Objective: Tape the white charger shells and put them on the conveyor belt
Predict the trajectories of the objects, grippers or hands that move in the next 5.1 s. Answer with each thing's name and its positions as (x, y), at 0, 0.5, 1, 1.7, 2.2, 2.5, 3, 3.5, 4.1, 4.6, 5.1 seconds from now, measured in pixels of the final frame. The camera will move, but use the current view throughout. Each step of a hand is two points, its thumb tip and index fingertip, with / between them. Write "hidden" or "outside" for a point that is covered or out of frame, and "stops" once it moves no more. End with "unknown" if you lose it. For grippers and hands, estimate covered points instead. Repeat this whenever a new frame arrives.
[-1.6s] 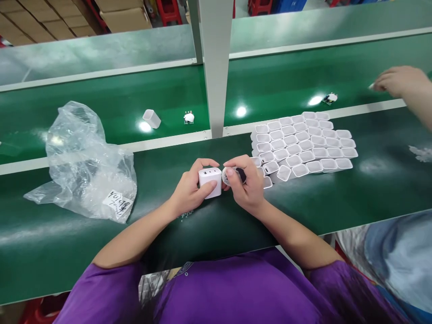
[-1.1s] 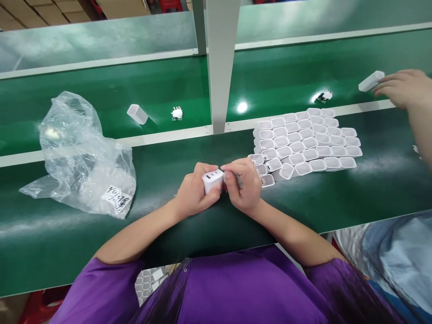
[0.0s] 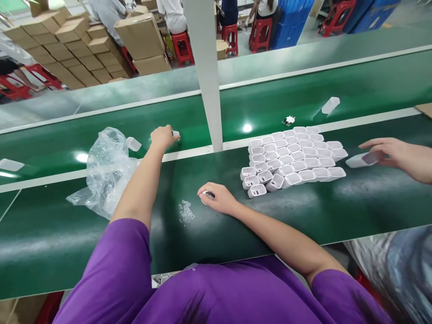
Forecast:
white charger shell: (175, 135) (92, 152) stops
white charger shell: (248, 172) (248, 172) (248, 172) (205, 162) (202, 185) (202, 187) (203, 185) (200, 174) stops
white tape roll: (209, 195) hidden hidden (216, 199) (221, 190) (221, 188) (223, 190) (223, 190) (224, 187) (222, 190) (220, 193)
left hand: (178, 138)/(172, 134) (180, 141)/(179, 142) (225, 171)/(231, 161) (204, 168)/(208, 153) (203, 170)/(214, 175) (204, 173)/(214, 177) (204, 173)/(212, 179) (198, 165)/(207, 167) (210, 181)/(203, 168) (213, 184)/(204, 170) (211, 184)/(201, 171)
right hand: (201, 194)/(199, 196) (198, 203)/(192, 201) (201, 199)/(201, 202) (203, 181)/(202, 184) (214, 171)/(211, 173) (215, 172)/(211, 174) (211, 174)/(209, 174) (212, 172)/(213, 175) (216, 172)/(212, 174) (217, 173)/(211, 174) (214, 178)/(206, 173)

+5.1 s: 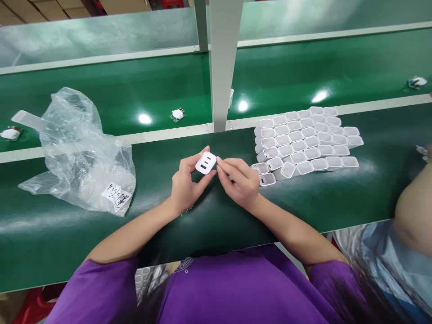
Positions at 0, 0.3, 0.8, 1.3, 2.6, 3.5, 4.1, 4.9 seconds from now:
white charger shell: (206, 164) (203, 159) (202, 161) (199, 159) (208, 174) (207, 177) (158, 109) (21, 133)
white tape roll: (228, 185) (226, 187) (237, 172) (221, 160) (228, 171) (224, 178) (211, 179) (211, 190)
left hand: (215, 173)/(204, 156) (214, 168)/(202, 153) (204, 156)/(206, 149) (201, 155)/(200, 148) (213, 175)/(212, 161) (213, 178)/(209, 165) (165, 112)/(153, 99) (254, 174)/(268, 163)
right hand: (221, 167)/(212, 161) (219, 165)/(209, 154) (237, 138)/(228, 152) (221, 157)/(217, 146) (227, 164)/(218, 162) (222, 169)/(213, 164) (199, 178)/(197, 177) (200, 189)/(195, 187)

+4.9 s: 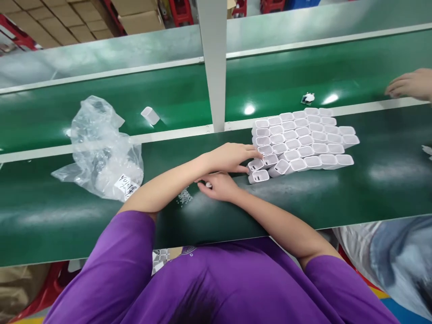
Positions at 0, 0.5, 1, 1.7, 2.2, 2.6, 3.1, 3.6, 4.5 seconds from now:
white charger shell: (256, 165) (256, 165) (254, 165) (209, 141) (202, 148) (209, 156) stops
white tape roll: (209, 184) hidden hidden hidden (223, 171) (227, 167) (228, 166) (232, 164) (228, 165)
left hand: (247, 170)/(261, 160) (247, 174)/(267, 164) (249, 173)/(260, 171) (204, 144)/(208, 132) (207, 155)/(203, 141) (219, 162)/(210, 150) (219, 161)/(215, 146) (218, 162)/(218, 142) (211, 157)/(212, 140)
right hand: (198, 183)/(194, 181) (192, 189)/(194, 190) (195, 187)/(193, 190) (194, 191)/(192, 194) (211, 154)/(212, 156) (218, 149)/(216, 152) (218, 151)/(214, 153) (220, 151)/(215, 153) (220, 151)/(209, 147)

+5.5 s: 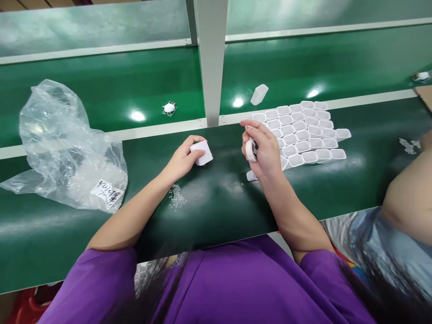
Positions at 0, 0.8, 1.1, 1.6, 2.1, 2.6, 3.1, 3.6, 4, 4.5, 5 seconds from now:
white charger shell: (201, 152) (207, 157) (209, 160) (203, 156) (207, 157) (207, 159) (207, 165) (179, 148) (149, 129) (138, 129) (183, 167)
white tape roll: (251, 150) hidden hidden (233, 176) (234, 175) (228, 181) (223, 186) (232, 174) (228, 174) (223, 175) (216, 175)
left hand: (202, 150)/(204, 142) (208, 157)/(211, 147) (210, 160)/(214, 146) (207, 161)/(207, 142) (217, 163)/(211, 141) (223, 168)/(211, 146) (204, 153)/(209, 137) (183, 130)/(186, 129) (142, 109)/(140, 109) (128, 105)/(130, 111) (191, 146)/(197, 153)
right hand: (244, 122)/(236, 122) (248, 187)/(246, 189) (245, 186)/(245, 190) (218, 151)/(213, 154) (224, 152)/(216, 151) (226, 155)/(215, 154) (214, 162)/(199, 147) (217, 153)/(211, 152) (168, 219)/(165, 218) (149, 223)/(154, 221) (202, 148)/(205, 152)

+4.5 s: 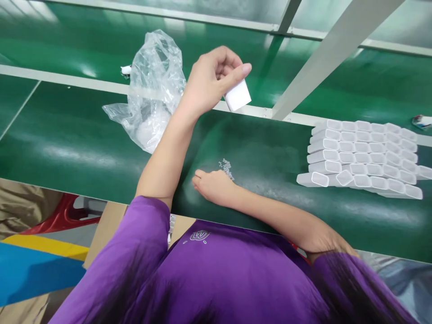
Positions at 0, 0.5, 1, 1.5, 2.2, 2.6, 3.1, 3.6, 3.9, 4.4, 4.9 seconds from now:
white charger shell: (237, 95) (265, 142) (274, 151) (275, 151) (273, 147) (272, 147) (277, 147) (280, 140) (282, 139) (284, 132) (274, 130)
white tape roll: (298, 164) (301, 161) (307, 161) (308, 161) (306, 163) (305, 164) (303, 164) (305, 164) (307, 162) (302, 164) (284, 184)
left hand: (248, 68)/(240, 75) (288, 125)/(282, 135) (296, 139)/(288, 145) (298, 141)/(290, 143) (292, 140)/(289, 141) (291, 140)/(290, 140) (284, 123)/(278, 129) (285, 147)/(286, 130) (287, 148)/(290, 129) (285, 141)/(298, 124) (277, 130)/(289, 121)
right hand: (196, 184)/(198, 185) (300, 130)/(297, 136) (300, 140)/(299, 140) (302, 141)/(297, 141) (302, 141)/(294, 139) (299, 144)/(290, 138) (299, 141)/(291, 142) (302, 139)/(294, 140) (303, 140)/(296, 140) (303, 142)/(298, 133) (273, 160)/(274, 128)

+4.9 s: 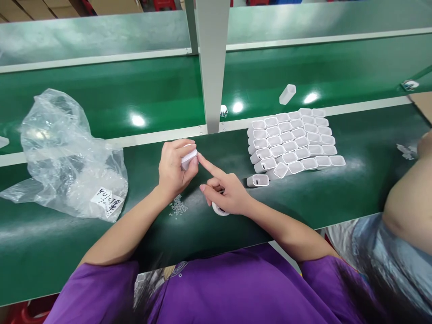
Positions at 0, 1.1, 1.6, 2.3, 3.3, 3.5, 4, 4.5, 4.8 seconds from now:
white charger shell: (190, 159) (189, 162) (194, 164) (205, 174) (204, 173) (205, 172) (206, 172) (207, 176) (205, 179)
white tape roll: (220, 206) (245, 206) (222, 167) (221, 171) (215, 172) (219, 168) (221, 167) (221, 173) (228, 172)
left hand: (196, 156)/(197, 149) (198, 157)/(198, 153) (197, 152)/(200, 153) (210, 168)/(213, 164) (206, 170)/(210, 169) (208, 166)/(209, 163) (211, 169)/(208, 163) (213, 178)/(211, 172) (211, 174)/(207, 167)
right hand: (202, 186)/(196, 154) (217, 200)/(197, 159) (219, 143)/(215, 156) (220, 165)/(212, 160) (216, 167)/(207, 164) (219, 162)/(211, 159) (221, 161)/(213, 160) (221, 168)/(212, 166) (229, 163)/(221, 159)

